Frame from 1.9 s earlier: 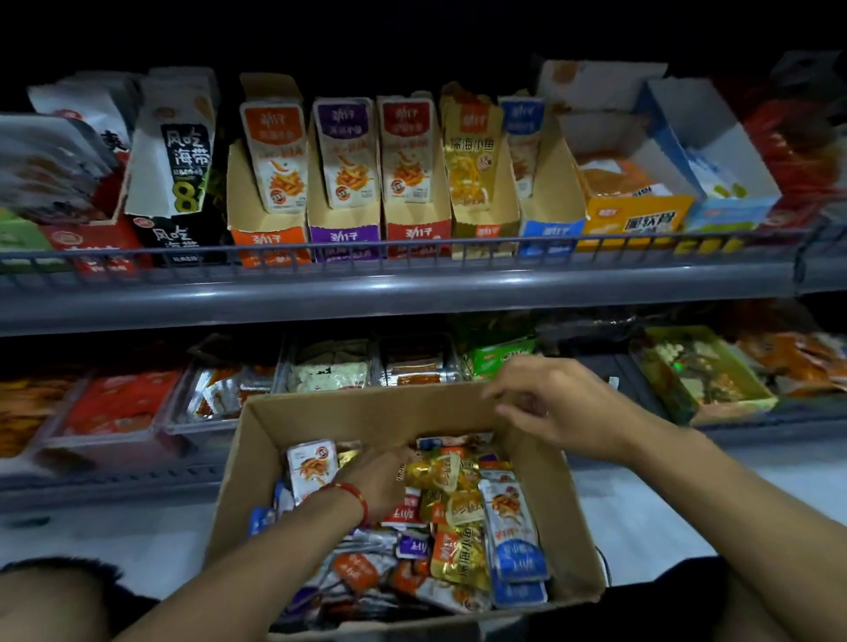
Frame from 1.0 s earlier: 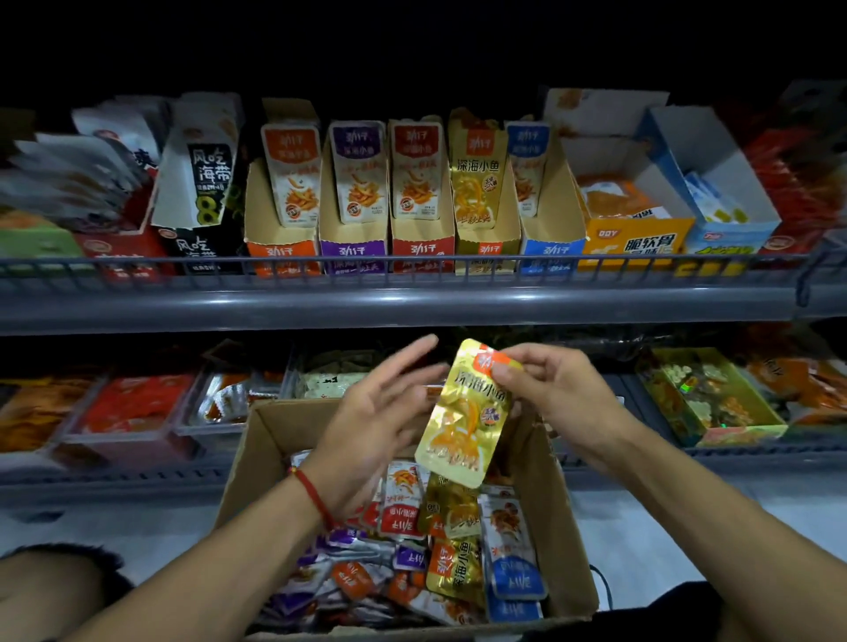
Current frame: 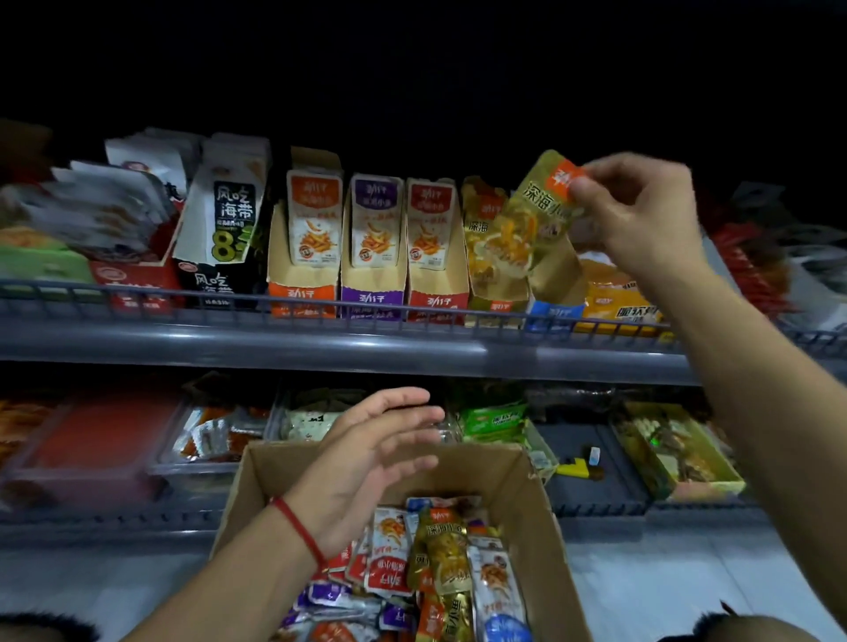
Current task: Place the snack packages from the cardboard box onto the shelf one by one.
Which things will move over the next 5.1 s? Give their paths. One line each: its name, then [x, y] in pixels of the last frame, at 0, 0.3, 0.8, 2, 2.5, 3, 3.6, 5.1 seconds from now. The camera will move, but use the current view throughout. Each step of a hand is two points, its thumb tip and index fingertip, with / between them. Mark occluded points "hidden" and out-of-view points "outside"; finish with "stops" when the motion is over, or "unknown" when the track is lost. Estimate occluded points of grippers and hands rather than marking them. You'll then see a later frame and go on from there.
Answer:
gold snack packet: [527, 222] [497, 236] [489, 244] [490, 242] [490, 242] [490, 242] [490, 242] hidden
gold snack packet: [443, 548] [443, 548] [443, 548] [443, 548] [456, 558] [445, 514] [464, 436] [494, 240]
left hand: [425, 418]/[430, 398] [415, 415]/[426, 399] [408, 416]/[422, 399] [433, 576]/[438, 562] [440, 555]/[438, 554] [432, 510]/[440, 499] [434, 469]/[431, 449] [406, 425]/[411, 400]
right hand: [574, 179]/[572, 173] [515, 204]/[511, 197] [501, 213]/[499, 202] [496, 439]/[483, 425] [486, 454]/[475, 449] [459, 471]/[464, 491] [499, 408]/[490, 419] [491, 219]/[494, 195]

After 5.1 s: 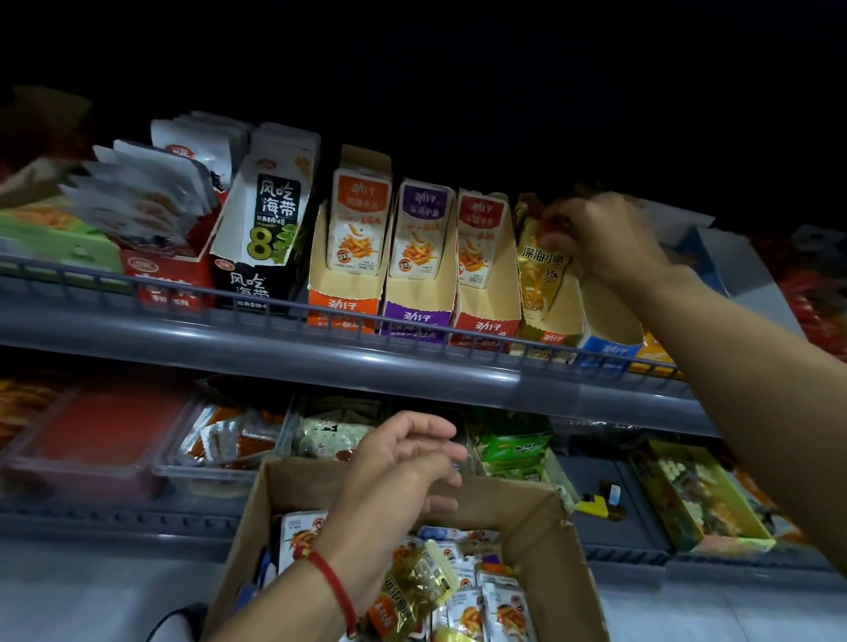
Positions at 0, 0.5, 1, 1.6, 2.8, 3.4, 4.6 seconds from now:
gold snack packet: [414, 589] [414, 589] [414, 589] [479, 539] [590, 304] [546, 275] [543, 269]
left hand: [447, 463]/[454, 436] [449, 491]/[457, 475] [401, 628]/[389, 558] [463, 520]/[480, 472] [463, 477]/[461, 460] [451, 479]/[460, 448] outside/[471, 634]
right hand: [547, 240]/[551, 215] [578, 259]/[578, 241] [534, 493]/[512, 480] [489, 507]/[470, 510] [647, 279]/[643, 278] [560, 249]/[557, 239] [538, 506]/[523, 490]

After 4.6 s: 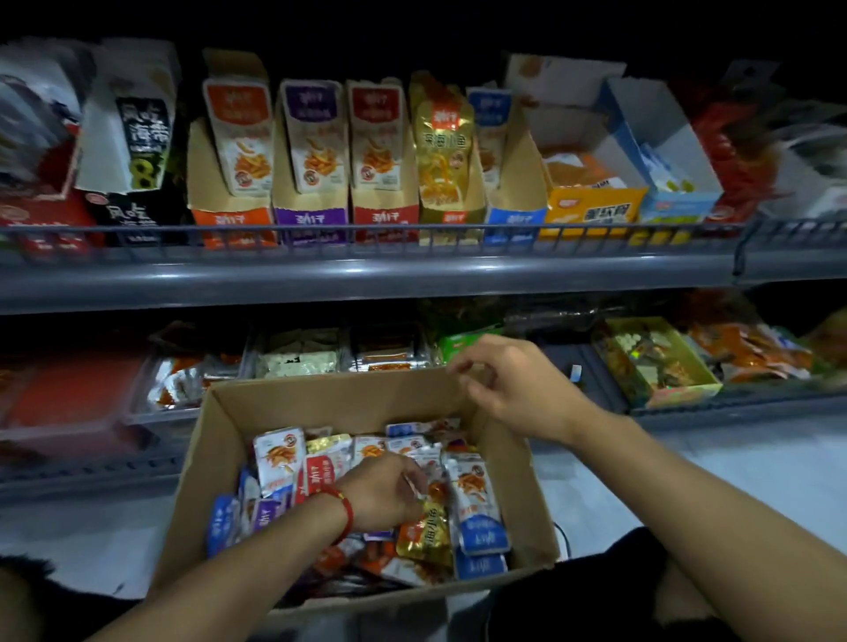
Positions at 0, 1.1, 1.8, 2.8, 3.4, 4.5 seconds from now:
blue and white snack packet: [475, 503] [428, 371] [532, 159] [494, 135] stops
blue and white snack packet: [480, 564] [480, 564] [480, 564] [480, 564] [480, 564] [462, 498]
left hand: [421, 507]/[429, 496] [394, 373]/[395, 364] [362, 337]/[369, 328] [367, 348]/[374, 340] [384, 377]/[390, 364] [435, 481]/[431, 459]
right hand: [463, 376]/[449, 366] [462, 371]/[458, 370] [586, 124]/[584, 140] [509, 102]/[506, 84] [522, 96]/[523, 89] [490, 381]/[476, 380]

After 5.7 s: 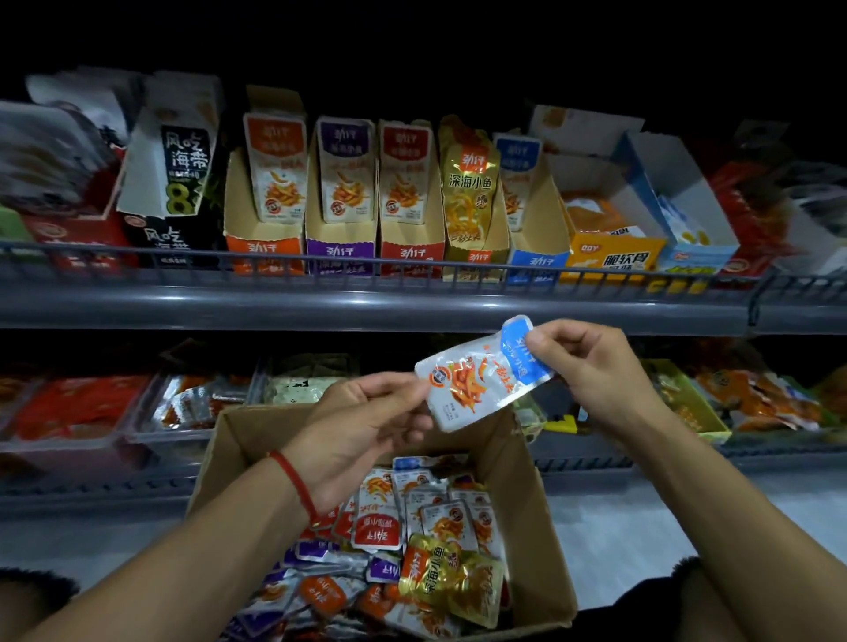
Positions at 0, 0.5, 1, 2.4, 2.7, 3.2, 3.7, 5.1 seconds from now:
blue and white snack packet: [483, 373] [558, 150] [524, 190] [519, 181] stops
red and white snack packet: [377, 510] [377, 510] [377, 510] [377, 510] [380, 512] [412, 447] [411, 369] [409, 172]
left hand: [425, 390]/[432, 386] [401, 400]/[403, 384] [411, 419]/[414, 401] [369, 532]/[375, 516] [372, 548]/[386, 514] [389, 405]/[403, 418] [399, 419]/[400, 392] [288, 301]/[297, 288]
right hand: [530, 337]/[524, 347] [592, 100]/[592, 98] [531, 153]/[529, 144] [469, 403]/[451, 387] [465, 406]/[450, 398] [410, 433]/[396, 433] [437, 377]/[434, 377] [423, 129]/[427, 120]

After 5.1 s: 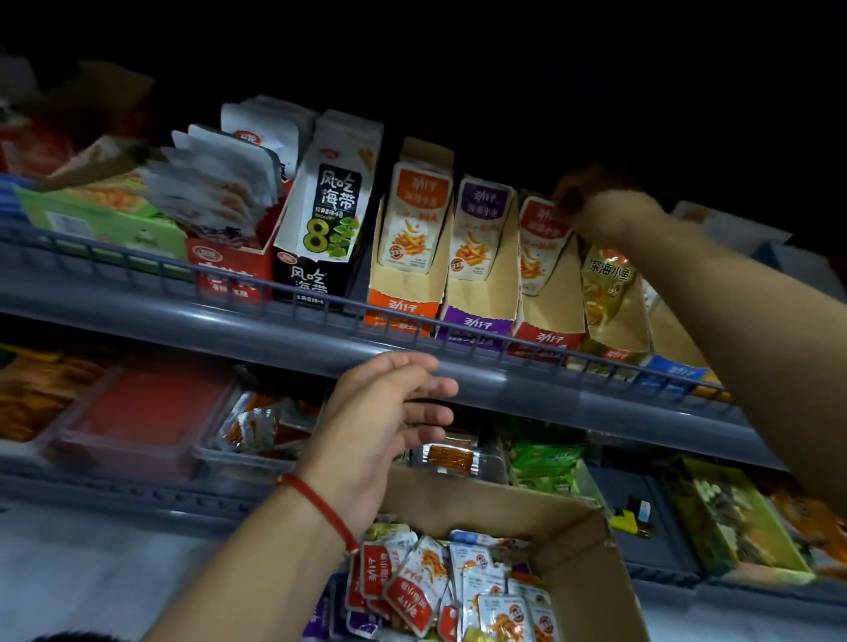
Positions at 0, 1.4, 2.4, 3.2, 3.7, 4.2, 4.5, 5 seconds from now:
red and white snack packet: [417, 585] [417, 585] [437, 570] [531, 483] [598, 318] [547, 233] [540, 248] [539, 246]
left hand: [432, 377]/[441, 363] [451, 465]/[460, 461] [443, 614]/[444, 567] [511, 543]/[503, 514] [490, 432]/[490, 415] [461, 416]/[460, 398] stops
right hand: [569, 209]/[570, 198] [581, 374]/[565, 358] [514, 561]/[500, 555] [567, 474]/[554, 459] [670, 296]/[658, 298] [583, 206]/[576, 191] [559, 219]/[569, 206] [555, 227]/[563, 194]

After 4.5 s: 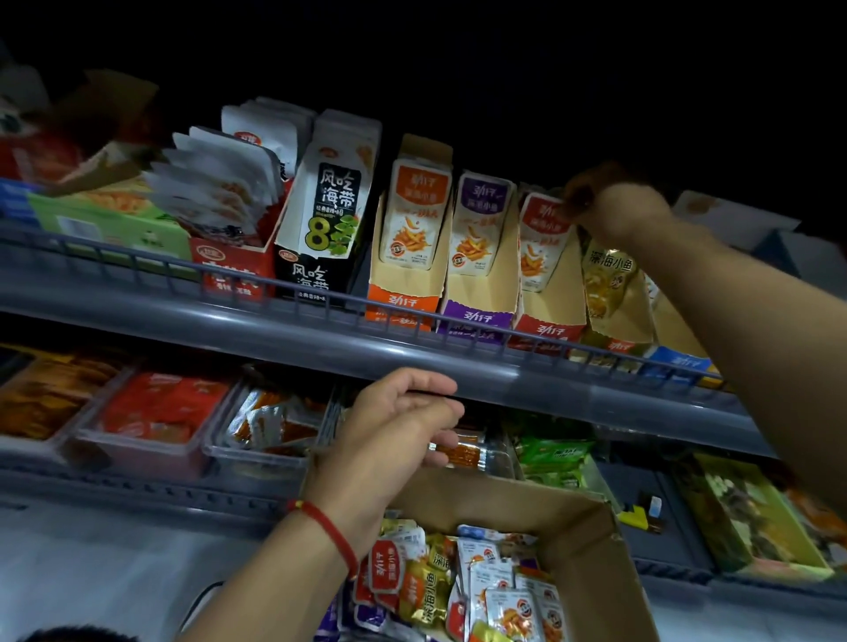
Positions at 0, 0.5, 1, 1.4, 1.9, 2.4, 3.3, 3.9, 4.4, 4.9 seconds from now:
red and white snack packet: [390, 561] [390, 561] [390, 561] [390, 561] [388, 567] [463, 551] [543, 449] [579, 202] [545, 243] [540, 243]
left hand: [457, 406]/[460, 389] [457, 410]/[461, 391] [461, 457]/[468, 444] [398, 573]/[391, 544] [387, 603]/[375, 533] [463, 520]/[469, 518] [515, 486]/[513, 462] [461, 413]/[459, 386] [457, 422]/[463, 395] [456, 437]/[462, 414]
right hand: [559, 211]/[569, 199] [556, 220]/[563, 186] [581, 305]/[570, 295] [539, 556]/[530, 554] [532, 557]/[523, 549] [497, 573]/[484, 513] [593, 433]/[581, 429] [610, 171]/[612, 151] [556, 209]/[556, 194] [580, 207]/[584, 192]

